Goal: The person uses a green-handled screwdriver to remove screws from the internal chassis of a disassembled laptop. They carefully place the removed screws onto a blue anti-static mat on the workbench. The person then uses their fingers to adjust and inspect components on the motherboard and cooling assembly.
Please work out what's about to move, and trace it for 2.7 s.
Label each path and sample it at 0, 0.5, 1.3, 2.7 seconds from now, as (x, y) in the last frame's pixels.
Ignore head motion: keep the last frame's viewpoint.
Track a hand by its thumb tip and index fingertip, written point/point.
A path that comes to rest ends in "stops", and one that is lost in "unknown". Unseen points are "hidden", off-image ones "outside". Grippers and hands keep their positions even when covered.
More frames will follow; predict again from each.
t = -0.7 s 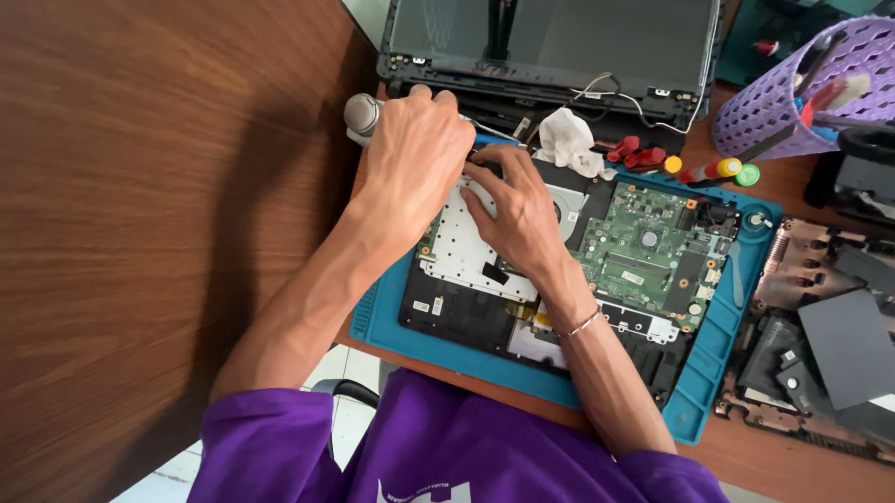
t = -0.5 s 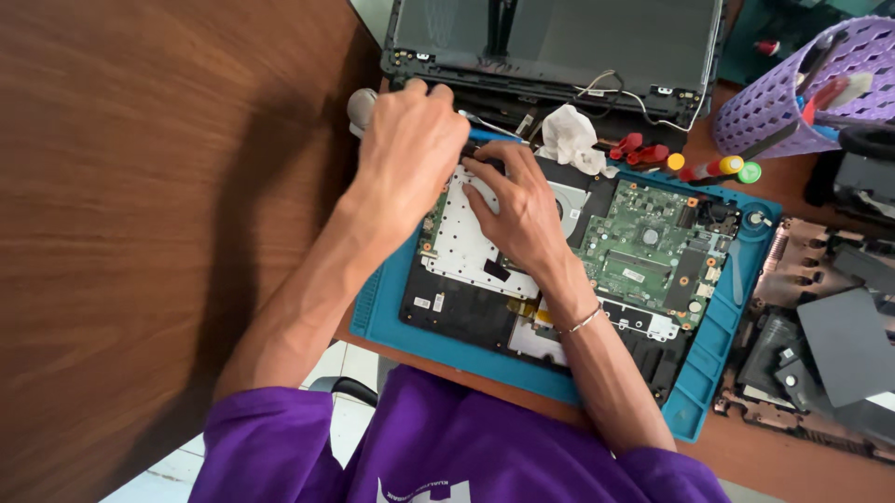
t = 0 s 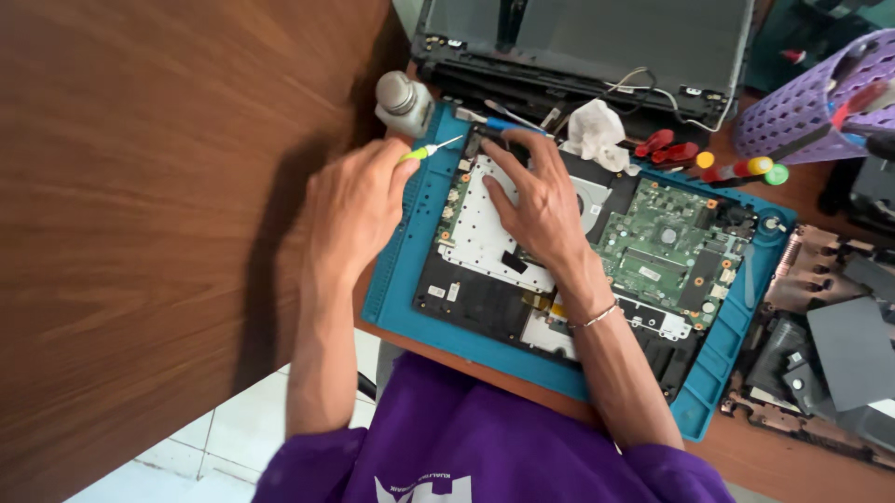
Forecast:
green-handled screwdriver: (427, 151) (376, 221) (367, 242) (362, 244)
left hand: (413, 158)/(400, 164) (374, 229)/(371, 223) (362, 249)/(367, 245) (361, 251)/(360, 244)
right hand: (488, 178)/(487, 143) (475, 190)/(467, 153) (471, 204)/(467, 166) (420, 221)/(425, 214)

